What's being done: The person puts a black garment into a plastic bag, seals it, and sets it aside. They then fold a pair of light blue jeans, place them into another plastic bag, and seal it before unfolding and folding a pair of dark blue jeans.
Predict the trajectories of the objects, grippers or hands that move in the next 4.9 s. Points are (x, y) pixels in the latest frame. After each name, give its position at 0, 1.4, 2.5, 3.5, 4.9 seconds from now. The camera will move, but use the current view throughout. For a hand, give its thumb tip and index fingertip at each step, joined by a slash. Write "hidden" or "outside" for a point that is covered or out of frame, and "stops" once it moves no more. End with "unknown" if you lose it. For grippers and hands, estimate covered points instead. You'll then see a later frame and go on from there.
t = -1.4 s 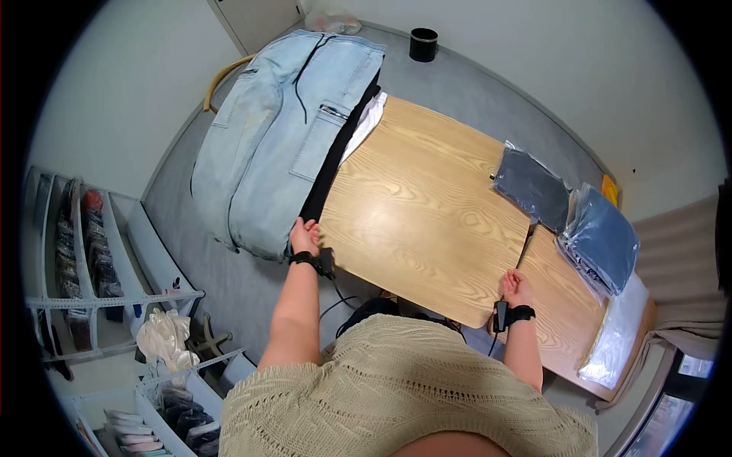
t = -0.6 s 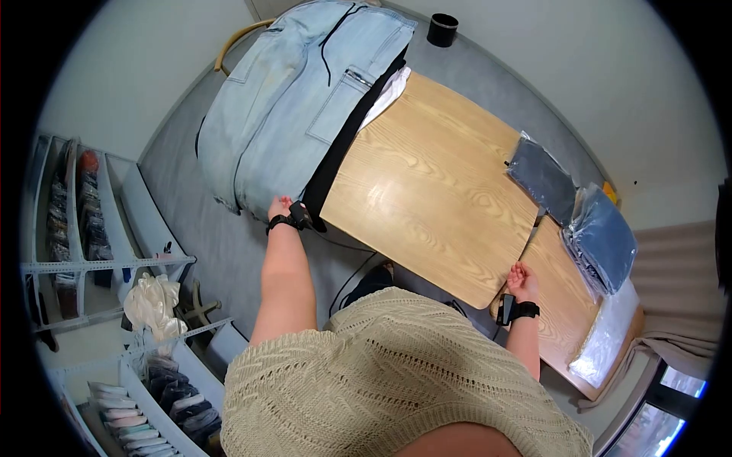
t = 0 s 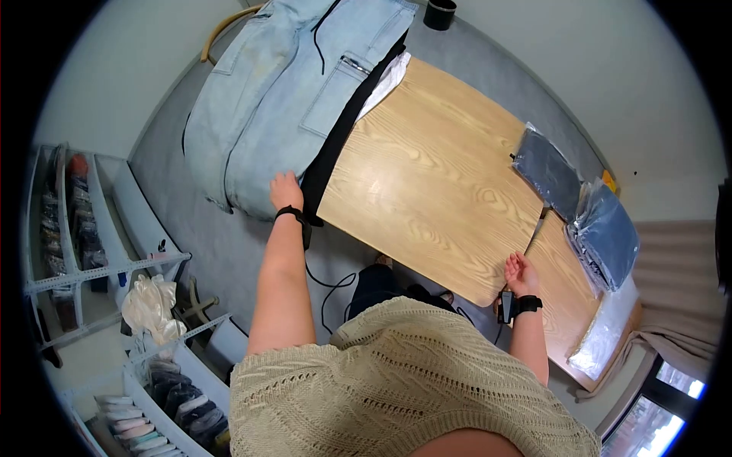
light blue jeans: (286, 97) (405, 164) (467, 278) (469, 363) (538, 300)
left hand: (293, 177)/(290, 177) (359, 87)/(333, 69) (488, 374)/(506, 365) (432, 401)/(437, 383) (539, 412)/(569, 395)
right hand: (518, 250)/(515, 251) (474, 277)/(476, 274) (526, 305)/(556, 284) (571, 426)/(576, 417) (551, 414)/(564, 399)

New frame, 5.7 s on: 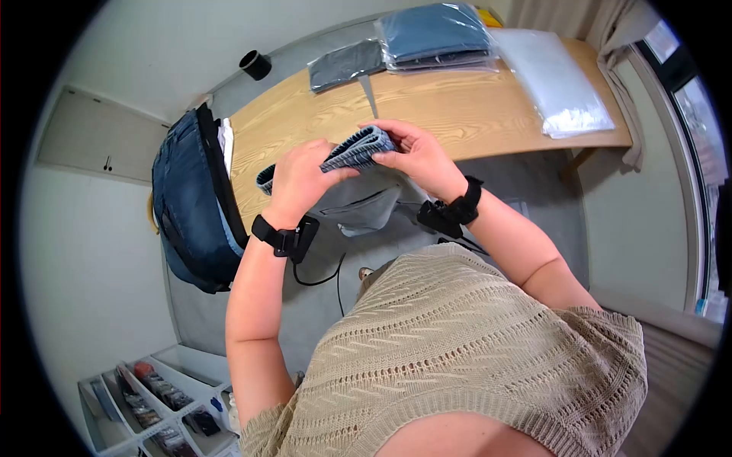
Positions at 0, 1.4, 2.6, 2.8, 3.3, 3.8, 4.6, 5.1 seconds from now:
light blue jeans: (352, 177) (292, 197) (327, 148) (319, 150) (329, 143) (345, 137) (384, 135) (384, 134)
left hand: (356, 171)/(336, 151) (87, 215)/(75, 205) (221, 176)/(223, 182) (222, 180)/(223, 188) (224, 189)/(215, 198) (272, 183)/(261, 173) (345, 121)/(349, 116) (352, 122)/(349, 120)
right hand: (378, 155)/(366, 125) (429, 194)/(432, 189) (413, 98)/(418, 95) (369, 90)/(373, 85) (467, 102)/(485, 96) (463, 91)/(469, 93) (502, 115)/(506, 114) (501, 109)/(506, 104)

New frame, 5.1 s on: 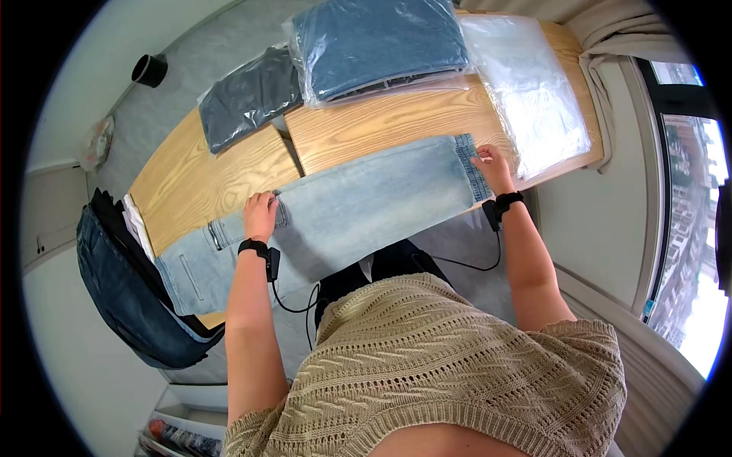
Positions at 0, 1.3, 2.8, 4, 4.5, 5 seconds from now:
light blue jeans: (324, 219) (315, 212) (259, 244) (260, 243) (263, 241) (254, 243)
left hand: (276, 199)/(272, 195) (268, 238)/(243, 223) (239, 299)/(229, 279) (225, 301)/(225, 292) (226, 289)/(225, 292) (225, 289)/(225, 292)
right hand: (470, 158)/(476, 147) (489, 130)/(494, 128) (292, 286)/(271, 278) (333, 248)/(319, 241) (308, 238)/(318, 235) (241, 262)/(250, 259)

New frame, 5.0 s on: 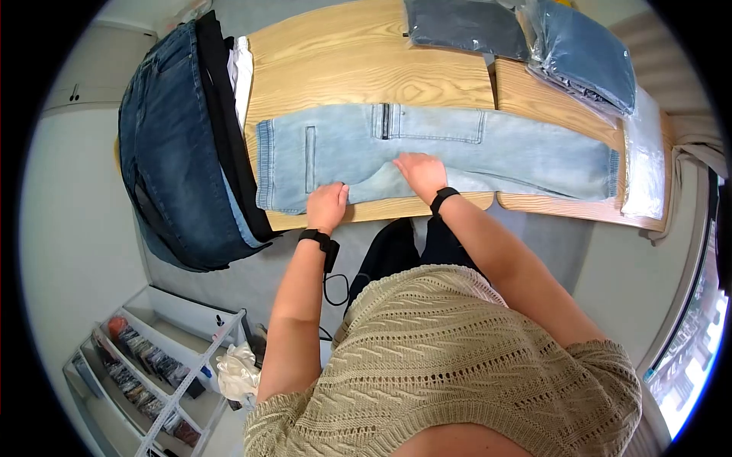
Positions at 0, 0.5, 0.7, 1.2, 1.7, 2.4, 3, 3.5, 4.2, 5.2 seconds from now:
light blue jeans: (423, 149) (421, 145) (431, 153) (482, 152) (506, 155) (486, 154) (412, 156) (403, 155) (400, 153) (495, 149)
left hand: (347, 184)/(339, 190) (402, 197)/(399, 171) (403, 198)/(400, 169) (408, 202)/(412, 170) (402, 204)/(410, 169) (408, 198)/(417, 168) (412, 200)/(410, 175) (408, 202)/(409, 173) (287, 176)/(262, 178) (533, 167)/(531, 157)
right hand: (394, 161)/(406, 163) (401, 158)/(409, 158) (456, 167)/(460, 166) (598, 200)/(600, 204) (629, 177)/(619, 170) (618, 159)/(610, 157) (454, 182)/(443, 155) (434, 186)/(423, 159) (415, 180)/(414, 154) (428, 177)/(425, 162)

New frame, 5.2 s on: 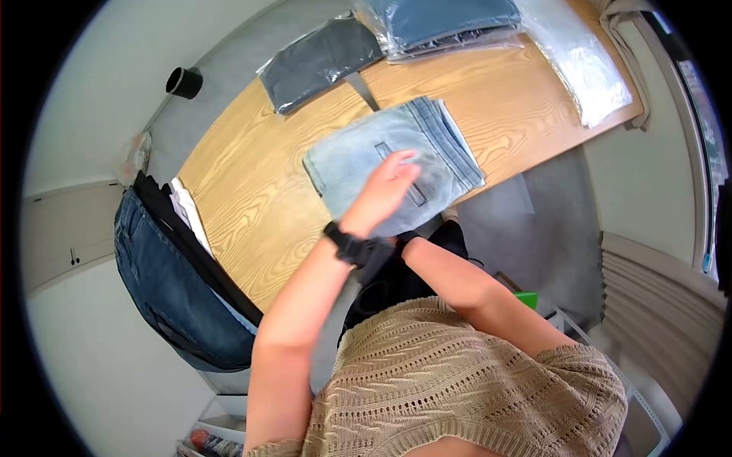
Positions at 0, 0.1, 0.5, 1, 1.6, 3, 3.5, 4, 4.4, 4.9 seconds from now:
light blue jeans: (389, 166) (392, 167) (393, 167) (388, 168) (394, 165) (402, 160) stops
left hand: (413, 168)/(414, 156) (378, 185)/(380, 169) (367, 217)/(368, 192) (367, 216)/(367, 192) (375, 216)/(374, 192) (374, 227)/(378, 188) (367, 211)/(349, 182) (374, 202)/(351, 181) stops
right hand: (356, 222)/(348, 210) (353, 222)/(345, 211) (398, 250)/(397, 238) (442, 152)/(452, 144) (456, 148)/(465, 138) (476, 140)/(475, 131) (444, 106)/(433, 96) (448, 103)/(437, 96) (445, 104)/(438, 98) (449, 102)/(446, 92)

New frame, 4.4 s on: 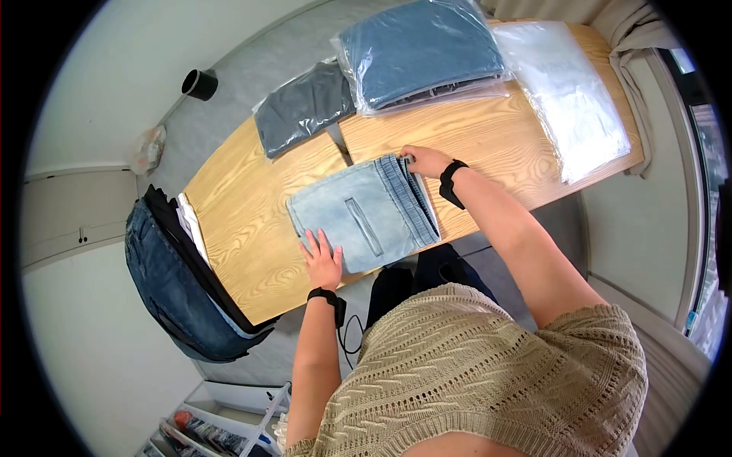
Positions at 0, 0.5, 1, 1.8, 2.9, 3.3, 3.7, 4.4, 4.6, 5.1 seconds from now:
right hand: (408, 164)/(404, 155) (412, 162)/(412, 150) (430, 213)/(438, 218) (436, 215)/(439, 210) (399, 209)/(392, 203) (420, 202)/(424, 194) (473, 149)/(474, 147) (548, 135)/(556, 127) (549, 137)/(558, 128) (556, 131)/(557, 132)

